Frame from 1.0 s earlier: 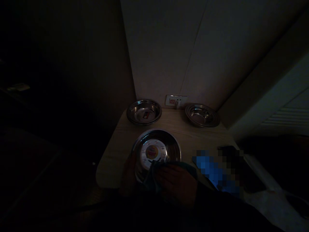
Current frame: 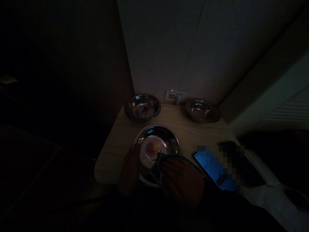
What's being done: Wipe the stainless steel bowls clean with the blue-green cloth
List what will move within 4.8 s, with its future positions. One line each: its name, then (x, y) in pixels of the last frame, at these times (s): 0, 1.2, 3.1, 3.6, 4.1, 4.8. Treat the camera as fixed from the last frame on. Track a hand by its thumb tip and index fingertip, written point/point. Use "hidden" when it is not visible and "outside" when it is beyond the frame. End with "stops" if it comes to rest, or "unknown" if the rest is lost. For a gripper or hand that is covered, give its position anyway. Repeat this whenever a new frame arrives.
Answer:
stainless steel bowl with round sticker: hidden (160, 151) hidden hidden (144, 155) (142, 159)
blue-green cloth: (170, 169) (166, 142) (163, 126) (182, 158) (175, 151) (182, 152)
right hand: (162, 178)/(157, 166) (158, 146)/(153, 140) (161, 145)/(153, 145) (172, 147)/(164, 143) (179, 138)/(176, 130) (189, 140)/(180, 142)

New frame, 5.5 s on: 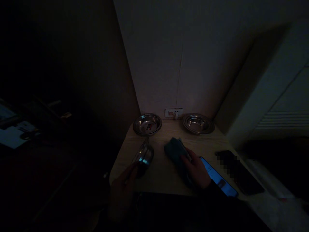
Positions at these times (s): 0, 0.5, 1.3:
stainless steel bowl with round sticker: (144, 158) (136, 157) (150, 157)
blue-green cloth: (179, 159) (175, 160) (173, 167)
left hand: (136, 168)/(138, 163) (126, 169)/(125, 162) (135, 172)/(136, 164)
right hand: (180, 154)/(180, 146) (176, 151)/(175, 152) (175, 151)/(170, 150)

